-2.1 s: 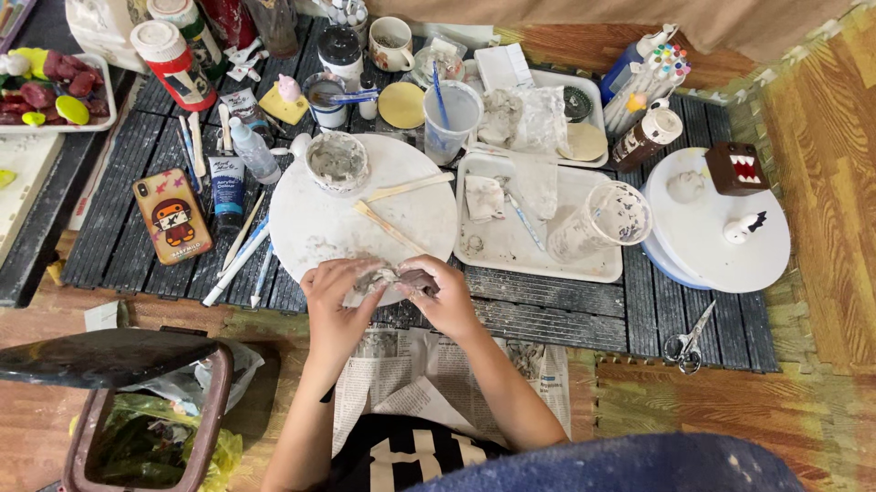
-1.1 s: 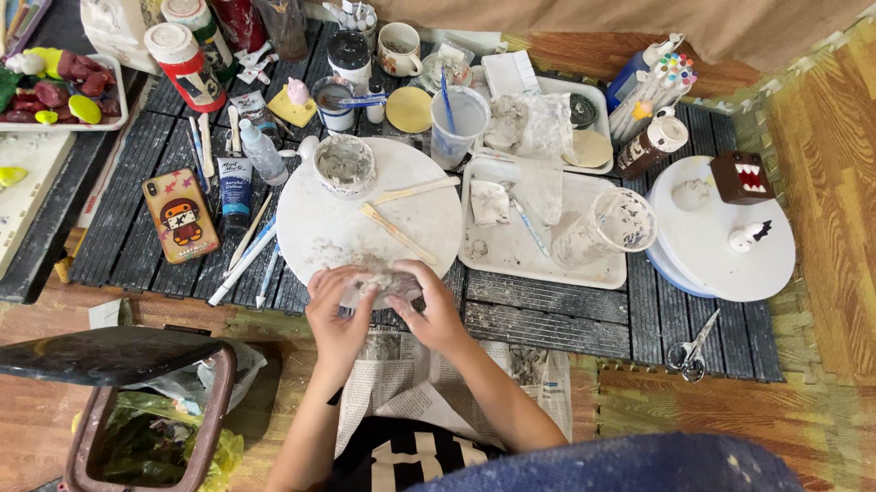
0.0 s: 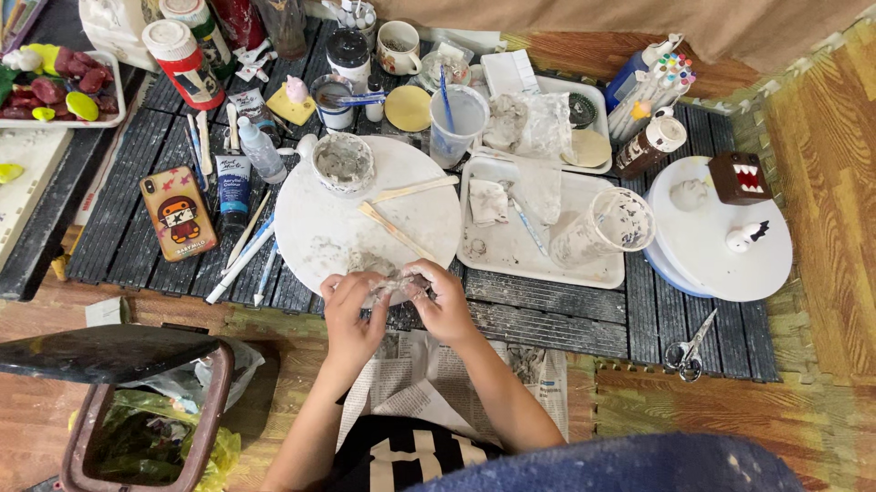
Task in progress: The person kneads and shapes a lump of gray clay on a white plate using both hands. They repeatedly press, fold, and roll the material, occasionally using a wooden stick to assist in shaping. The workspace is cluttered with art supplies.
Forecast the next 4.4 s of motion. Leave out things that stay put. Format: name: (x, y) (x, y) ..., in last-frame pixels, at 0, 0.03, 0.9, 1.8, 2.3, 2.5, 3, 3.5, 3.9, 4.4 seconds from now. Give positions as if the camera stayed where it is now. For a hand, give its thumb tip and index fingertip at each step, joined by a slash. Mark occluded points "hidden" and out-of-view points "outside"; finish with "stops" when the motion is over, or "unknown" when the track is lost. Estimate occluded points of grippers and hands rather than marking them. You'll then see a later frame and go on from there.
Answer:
gray clay lump: (390, 287) (390, 287) (355, 268) (372, 272) (385, 271) (381, 268) (394, 260) (408, 252) (411, 245) (469, 247)
small white tub of gray clay: (342, 164) (342, 164) (342, 164) (326, 170) (316, 176) (316, 175) (306, 197) (307, 197) (312, 205) (312, 205)
flat wooden sculpting stick: (413, 189) (413, 189) (413, 189) (398, 183) (389, 171) (391, 177) (370, 173) stops
pair of wooden sculpting sticks: (398, 232) (398, 232) (398, 232) (384, 226) (395, 219) (393, 224) (393, 214) (396, 207) stops
left hand: (385, 294)/(381, 285) (386, 293)/(382, 284) (352, 282)/(343, 258) (362, 283)/(357, 263) (378, 293)/(368, 266) (372, 276)/(354, 255) (320, 278)/(312, 252) (333, 266)/(329, 250) (338, 268)/(329, 249) (345, 271)/(330, 249)
right hand: (405, 286)/(406, 272) (405, 287)/(405, 273) (375, 294)/(373, 276) (404, 276)/(386, 258) (389, 303)/(402, 258) (401, 300)/(403, 254) (366, 281)/(378, 232) (383, 264)/(418, 216) (398, 251)/(412, 222) (521, 219)/(469, 211)

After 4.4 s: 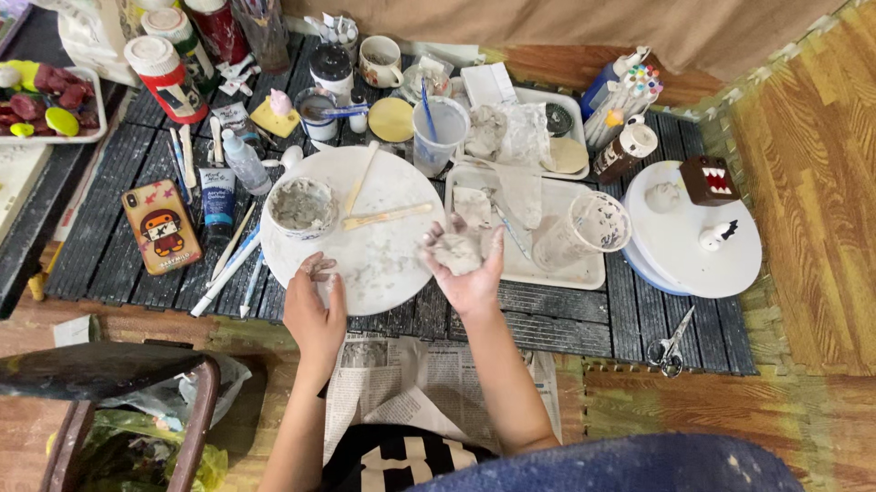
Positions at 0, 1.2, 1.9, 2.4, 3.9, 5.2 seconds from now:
gray clay lump: (457, 253) (362, 297) (426, 289) (396, 284) (428, 311) (454, 321)
left hand: (335, 279)/(319, 258) (346, 277)/(356, 277) (399, 321)/(375, 258) (391, 309)/(382, 268) (385, 306)/(396, 277) (393, 327)/(387, 300)
right hand: (507, 224)/(456, 217) (454, 274)/(419, 262) (452, 260)/(433, 266) (441, 313)/(403, 287) (460, 295)/(436, 307) (475, 291)/(457, 304)

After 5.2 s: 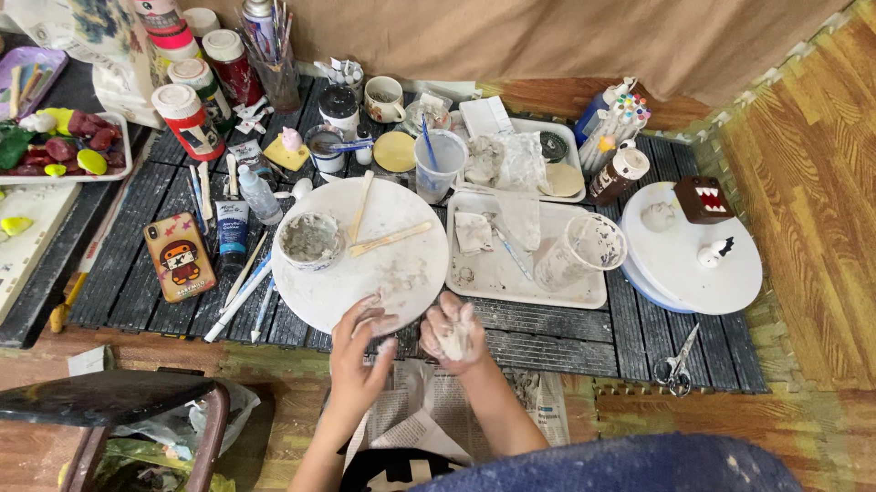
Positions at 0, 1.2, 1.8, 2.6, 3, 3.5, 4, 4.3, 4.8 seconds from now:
gray clay lump: (453, 338) (368, 330) (389, 317) (460, 298) (403, 281) (385, 291) (394, 267) (393, 262) (397, 261)
left hand: (394, 342)/(389, 316) (396, 335)/(373, 313) (424, 354)/(381, 311) (405, 344)/(368, 295) (395, 334)/(361, 292) (392, 322)/(384, 286) (401, 287)/(388, 250) (408, 286)/(389, 243) (411, 289)/(390, 244)
right hand: (473, 307)/(457, 320) (419, 316)/(418, 297) (426, 298)/(400, 287) (461, 266)/(459, 280) (399, 294)/(406, 264) (451, 241)/(470, 218) (468, 175)/(476, 139) (474, 170)/(477, 140) (479, 152)/(481, 147)

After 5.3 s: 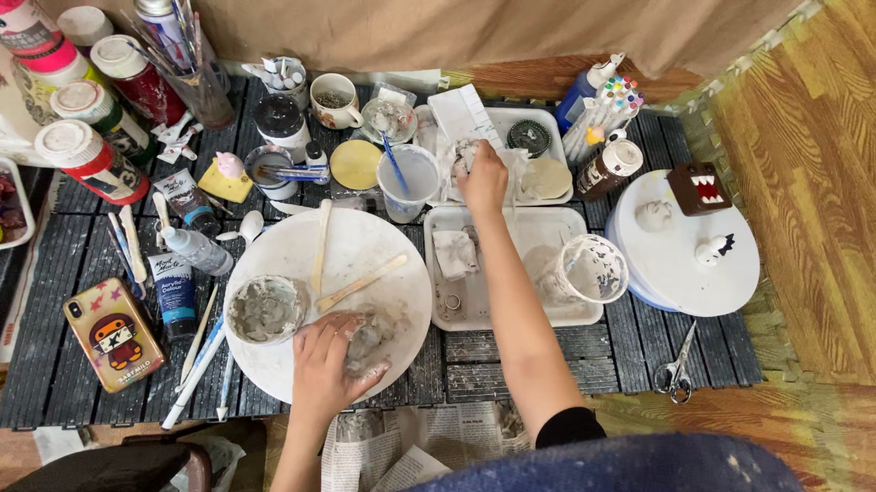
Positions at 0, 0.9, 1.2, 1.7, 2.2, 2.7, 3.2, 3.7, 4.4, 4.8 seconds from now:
gray clay lump: (367, 339) (364, 338) (363, 349) (361, 340) (357, 348) (355, 346) (355, 344) (341, 352) (350, 361) (352, 359)
round white turntable plate: (328, 306) (328, 306) (328, 306) (328, 306) (318, 318) (315, 335) stops
small white tub of gray clay: (266, 310) (266, 310) (266, 310) (266, 310) (256, 311) (255, 322) (255, 322) (253, 329) stops
flat wooden sculpting stick: (320, 249) (320, 249) (320, 249) (320, 249) (316, 261) (314, 280) stops
pair of wooden sculpting sticks: (363, 283) (363, 283) (363, 283) (363, 283) (355, 293) (353, 304) (353, 304) (356, 316) stops
small piece of gray clay: (465, 159) (422, 293) (383, 338) hidden hidden hidden hidden hidden hidden hidden
left hand: (384, 362)/(354, 323) (372, 352)/(346, 326) (357, 357)/(344, 333) (359, 367)/(334, 333) (353, 380)/(336, 343) (348, 366)/(334, 339) (339, 362)/(332, 343) (335, 372)/(314, 340) (336, 379)/(320, 346) (348, 382)/(325, 347)
right hand: (458, 165)/(479, 144) (405, 301)/(408, 268) (367, 359)/(366, 320) (370, 365)/(365, 314) (368, 370)/(363, 317) (369, 358)/(364, 316) (370, 349)/(360, 320) (350, 364)/(349, 319) (350, 387)/(361, 329) (366, 375)/(357, 332)

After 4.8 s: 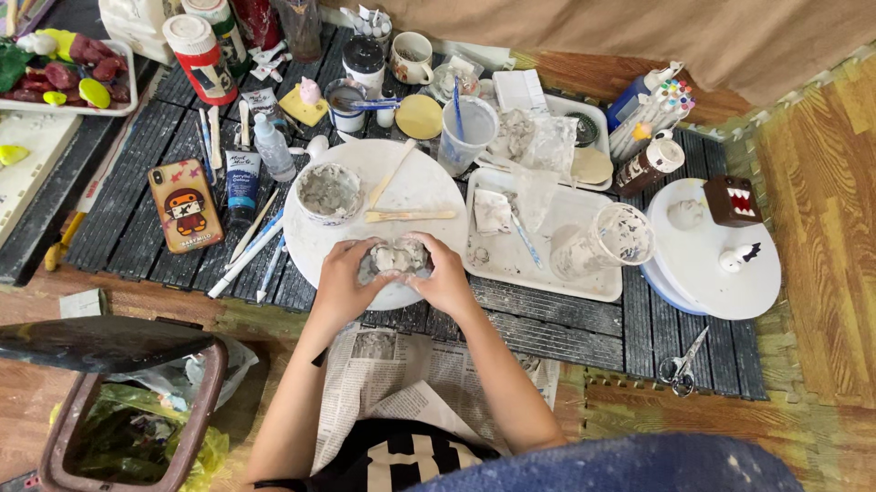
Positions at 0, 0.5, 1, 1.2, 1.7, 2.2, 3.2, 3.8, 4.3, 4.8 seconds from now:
gray clay lump: (397, 257) (395, 258) (398, 259) (396, 257) (398, 254) (399, 259) (375, 266) (385, 257) (364, 269) (356, 250)
small white tub of gray clay: (328, 193) (328, 193) (328, 193) (328, 193) (328, 193) (328, 193) (342, 175) (338, 185) stops
flat wooden sculpting stick: (390, 174) (390, 174) (390, 174) (390, 174) (390, 174) (390, 174) (412, 178) (400, 172) (406, 175) (399, 174)
left hand: (390, 275)/(377, 240) (386, 264)/(377, 243) (393, 288)/(383, 232) (387, 282)/(378, 238) (390, 271)/(382, 240) (400, 303)/(367, 245) (390, 287)/(355, 242) (402, 314)/(351, 239) (327, 265)/(322, 229) (345, 258)/(333, 228)
right hand: (405, 277)/(407, 235) (404, 272)/(409, 239) (413, 282)/(410, 234) (415, 276)/(411, 236) (421, 267)/(412, 240) (426, 274)/(432, 236) (421, 255)/(424, 238) (375, 251)/(378, 236) (352, 270)/(358, 256) (353, 238)/(361, 241)

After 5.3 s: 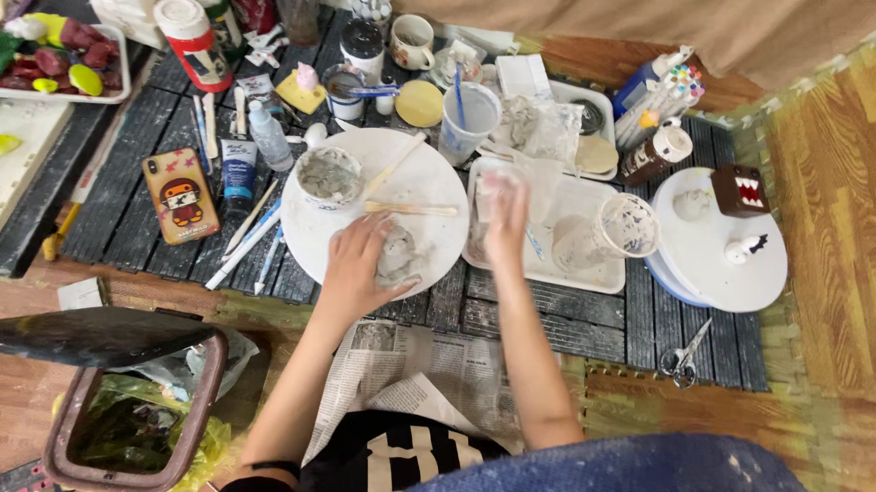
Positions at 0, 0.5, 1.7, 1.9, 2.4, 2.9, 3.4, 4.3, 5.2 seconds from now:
gray clay lump: (396, 253) (399, 238) (419, 224) (420, 224) (420, 224) (415, 226) (416, 229) (369, 234) (367, 222)
flat wooden sculpting stick: (393, 165) (398, 162) (378, 155) stops
pair of wooden sculpting sticks: (411, 209) (412, 206) (415, 191) stops
small piece of gray clay: hidden hidden (519, 135) (521, 137) (531, 145) (515, 144) (538, 150) hidden hidden
left hand: (403, 281)/(388, 225) (411, 245)/(400, 226) (438, 258)/(417, 202) (439, 257)/(418, 201) (436, 256)/(415, 203) (436, 254)/(411, 205) (435, 252)/(410, 206) (337, 236)/(360, 201) (337, 241)/(345, 195)
right hand: (495, 189)/(497, 177) (503, 137)/(529, 112) (507, 136)/(527, 123) (509, 140)/(531, 126) (523, 143)/(534, 134) (502, 147)/(523, 135) (524, 140)/(533, 139) (380, 249)/(372, 198) (365, 238)/(372, 189)

